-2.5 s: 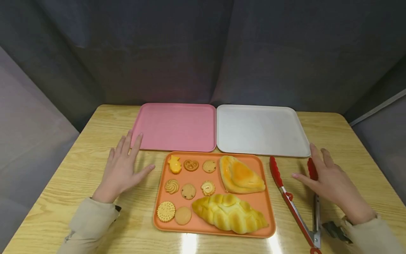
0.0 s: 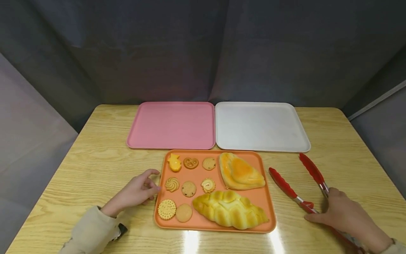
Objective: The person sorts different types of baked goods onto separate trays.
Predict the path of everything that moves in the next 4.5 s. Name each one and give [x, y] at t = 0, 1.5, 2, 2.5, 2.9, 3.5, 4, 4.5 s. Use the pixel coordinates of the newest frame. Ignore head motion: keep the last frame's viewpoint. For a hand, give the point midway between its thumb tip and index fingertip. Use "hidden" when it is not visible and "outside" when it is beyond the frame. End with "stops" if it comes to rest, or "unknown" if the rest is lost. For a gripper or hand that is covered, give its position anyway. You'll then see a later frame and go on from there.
red-tipped metal tongs: [315, 200] [304, 187] [289, 184] [277, 184] [275, 184] [275, 177] [275, 164] [273, 150]
triangular golden pastry: [240, 172] [240, 172] [240, 172] [240, 172] [240, 171] [241, 163] [242, 148] [242, 134]
right hand: [321, 203] [308, 193] [293, 186] [280, 183] [278, 185] [279, 180] [280, 168] [280, 155]

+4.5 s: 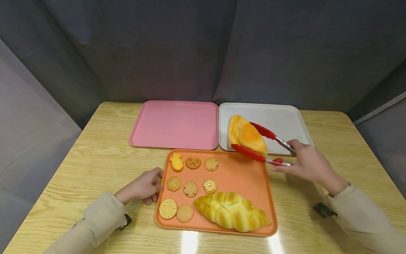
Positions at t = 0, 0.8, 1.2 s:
red-tipped metal tongs: [277, 152] [270, 132] [268, 127]
triangular golden pastry: [246, 135] [243, 118] [243, 112]
right hand: [283, 158] [278, 140] [275, 133]

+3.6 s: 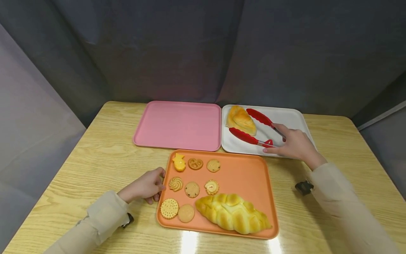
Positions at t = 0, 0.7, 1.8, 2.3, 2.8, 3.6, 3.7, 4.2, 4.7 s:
red-tipped metal tongs: [270, 136] [275, 156] [280, 185] [281, 199] [283, 211] [284, 215] [284, 214] stops
right hand: [272, 137] [276, 156] [279, 184] [279, 199] [280, 212] stops

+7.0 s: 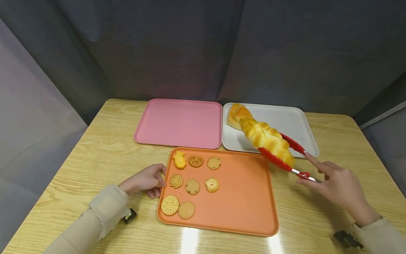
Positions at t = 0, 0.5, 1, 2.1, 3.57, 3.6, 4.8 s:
red-tipped metal tongs: [304, 167] [315, 154] [316, 148] [314, 148] [284, 166] [283, 167] [254, 170]
long braided bread: [267, 140] [281, 127] [286, 123] [282, 129] stops
right hand: [303, 169] [314, 156] [317, 148] [317, 147] [290, 171] [289, 171] [258, 173]

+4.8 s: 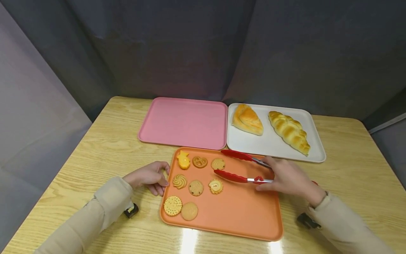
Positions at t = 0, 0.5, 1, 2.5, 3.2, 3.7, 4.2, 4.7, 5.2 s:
red-tipped metal tongs: [259, 172] [257, 172] [257, 170] [246, 140] [240, 138] [244, 138] [250, 146] [253, 156] [258, 168]
round chocolate chip cookie: [218, 164] [219, 163] [218, 162] [212, 133] [209, 133] stops
right hand: [263, 176] [260, 176] [260, 174] [249, 143] [244, 141] [248, 140] [254, 149] [258, 159] [262, 172]

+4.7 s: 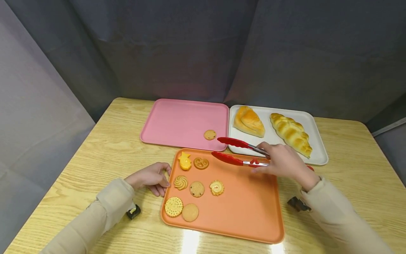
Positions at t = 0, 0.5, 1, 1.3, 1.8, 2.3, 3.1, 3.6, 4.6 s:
red-tipped metal tongs: [254, 157] [259, 169] [264, 178] [263, 186] [262, 194] [258, 194] [259, 190] [257, 181] [254, 148]
scalloped flower-shaped cookie: [216, 188] [216, 188] [216, 188] [216, 188] [216, 188] [216, 188] [217, 183] [216, 174] [217, 140]
right hand: [259, 160] [263, 173] [268, 181] [267, 189] [265, 197] [260, 197] [262, 193] [260, 185] [259, 152]

